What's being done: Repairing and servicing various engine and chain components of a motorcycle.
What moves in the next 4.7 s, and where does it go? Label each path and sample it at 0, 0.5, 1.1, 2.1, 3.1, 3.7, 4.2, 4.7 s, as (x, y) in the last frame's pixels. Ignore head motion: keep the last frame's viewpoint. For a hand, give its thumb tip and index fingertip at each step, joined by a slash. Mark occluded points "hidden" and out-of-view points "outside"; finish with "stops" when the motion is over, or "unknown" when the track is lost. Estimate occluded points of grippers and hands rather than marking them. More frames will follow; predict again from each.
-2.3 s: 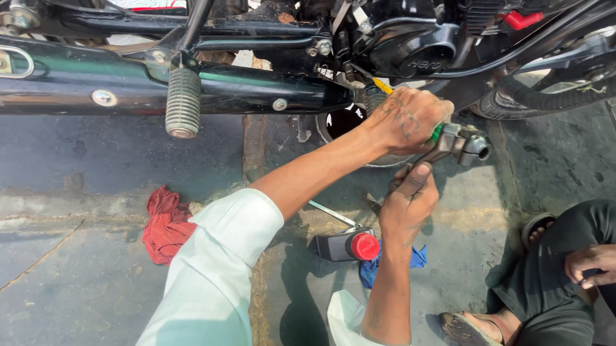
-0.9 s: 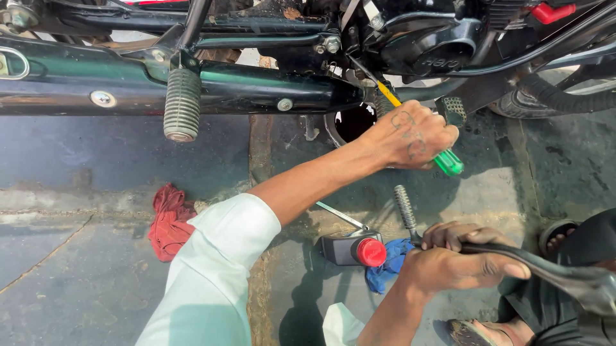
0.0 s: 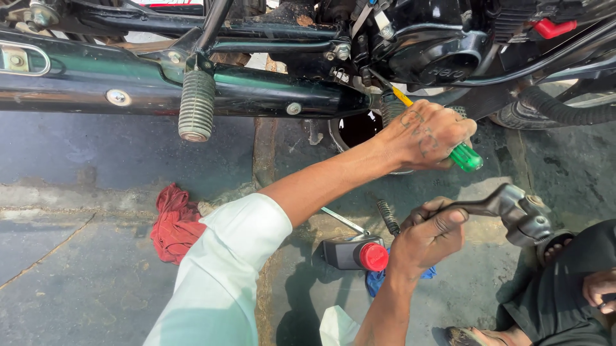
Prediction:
green and yellow screwdriver: (420, 115) (422, 107) (417, 111) (403, 104) (413, 113) (400, 121) (391, 173) (296, 184)
metal kick-start lever: (462, 208) (530, 254) (458, 182) (438, 178) (501, 217) (498, 222) (419, 239) (404, 233)
left hand: (460, 154)/(454, 139) (460, 139)/(457, 126) (454, 142)/(452, 130) (456, 131)/(442, 119) (450, 129)/(439, 121) (428, 151)/(432, 140) (398, 216)/(399, 207) (308, 224)/(308, 220)
right hand: (466, 216)/(428, 210) (536, 263)/(487, 231) (455, 201)/(440, 201) outside/(578, 261) (515, 226)/(465, 217) (512, 224)/(464, 220) (413, 233)/(417, 246) (412, 199)/(418, 202)

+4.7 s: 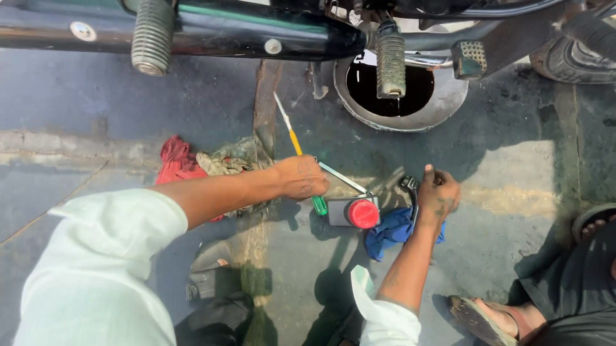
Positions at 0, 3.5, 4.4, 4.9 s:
green and yellow screwdriver: (299, 154) (407, 67) (409, 80) (409, 81)
metal kick-start lever: (415, 207) (423, 227) stops
left hand: (311, 194)/(311, 190) (465, 107)/(430, 95) (460, 101)/(433, 100) (457, 101)/(436, 99)

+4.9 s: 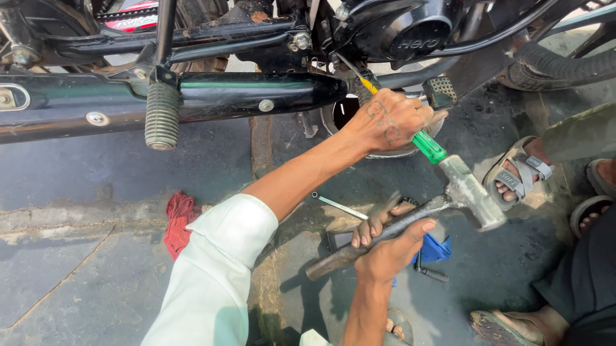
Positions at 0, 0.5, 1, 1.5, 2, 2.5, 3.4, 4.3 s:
green and yellow screwdriver: (387, 106) (378, 106) (375, 114) (368, 116) (369, 114) (372, 115) (391, 96) (362, 90)
steel hammer: (414, 219) (400, 219) (398, 224) (395, 228) (420, 243) (408, 237) (421, 247) (421, 247)
left hand: (434, 120)/(415, 119) (429, 119)/(403, 121) (419, 127)/(400, 130) (416, 130)/(393, 133) (414, 129)/(392, 132) (417, 127)/(396, 129) (415, 115)/(419, 102) (342, 111)/(330, 98)
right hand: (443, 233)/(403, 215) (435, 223)/(390, 216) (434, 234)/(386, 223) (431, 232)/(387, 221) (455, 253)/(409, 233) (437, 224)/(406, 226) (422, 142)/(442, 108) (378, 112)/(398, 95)

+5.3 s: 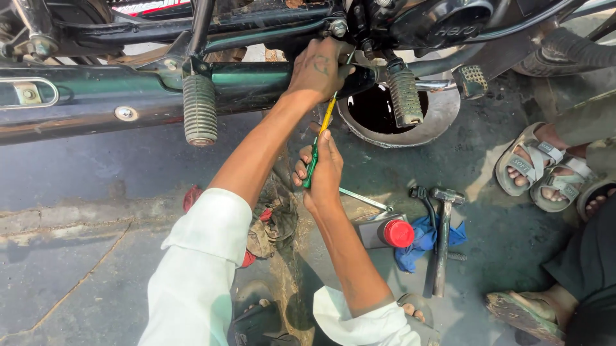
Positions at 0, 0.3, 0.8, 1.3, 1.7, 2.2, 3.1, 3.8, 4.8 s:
green and yellow screwdriver: (326, 121) (328, 118) (324, 117) (333, 113) (335, 114) (319, 106) (272, 226) (259, 207) (321, 176)
small black oil seal ring: hidden hidden hidden hidden hidden hidden hidden (344, 159) (343, 183)
left hand: (351, 69)/(350, 48) (350, 74)/(353, 54) (349, 74)/(359, 51) (354, 75)/(357, 55) (352, 72)/(353, 53) (356, 62)/(356, 53) (352, 67)/(360, 49) (336, 165)/(340, 150) (280, 176)/(264, 161)
right hand: (328, 131)/(311, 124) (329, 127)/(312, 120) (307, 126)/(313, 116) (325, 127)/(329, 118) (319, 138)/(332, 126) (309, 124)/(316, 110) (268, 225)/(274, 217) (256, 238)/(268, 221) (315, 194)/(314, 198)

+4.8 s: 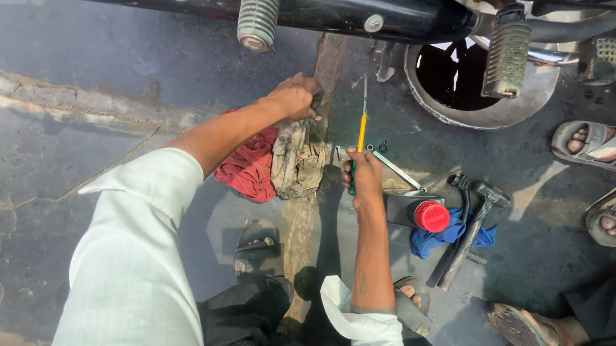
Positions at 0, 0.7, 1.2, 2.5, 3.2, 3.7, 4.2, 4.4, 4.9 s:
green and yellow screwdriver: (362, 135) (372, 149) (455, 96) (438, 71) (441, 67) (454, 89) (499, 67) (535, 49) (525, 76)
dirty beige rag: (298, 157) (315, 127) (458, 84) (453, 64) (490, 63) outside outside outside outside
left hand: (317, 122)/(304, 102) (390, 83)/(389, 61) (473, 15)/outside outside (468, 8)/(461, 5) (479, 11)/(480, 7) (501, 11)/(486, 1) outside (504, 9)/(505, 9)
right hand: (350, 152)/(347, 156) (377, 174)/(379, 154) (442, 131)/(436, 111) (421, 100)/(432, 80) (411, 106)/(442, 72) (457, 109)/(452, 92) (497, 98)/(511, 73) (536, 113)/(540, 63) (526, 109)/(531, 79)

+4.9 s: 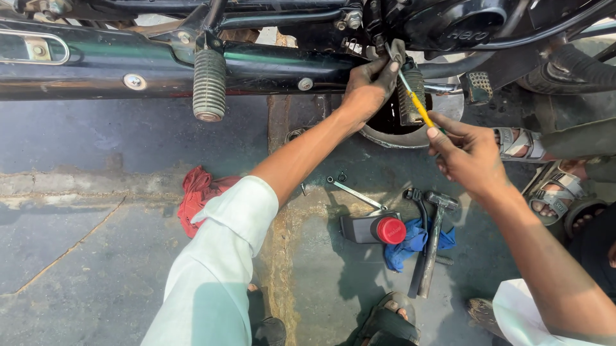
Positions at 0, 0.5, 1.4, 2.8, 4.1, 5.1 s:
green and yellow screwdriver: (422, 111) (437, 107) (414, 102) (358, 118) (404, 107) (378, 109)
dirty beige rag: (387, 65) (379, 63) (372, 65) (359, 97) (358, 116) (341, 134)
left hand: (397, 66)/(399, 65) (385, 61)/(378, 61) (395, 59)/(389, 62) (377, 62)/(364, 56) (388, 61)/(396, 68) (374, 68)/(366, 68)
right hand: (429, 134)/(428, 112) (447, 130)/(448, 111) (421, 128)/(426, 104) (353, 130)/(357, 117) (407, 142)/(409, 119) (362, 133)/(359, 117)

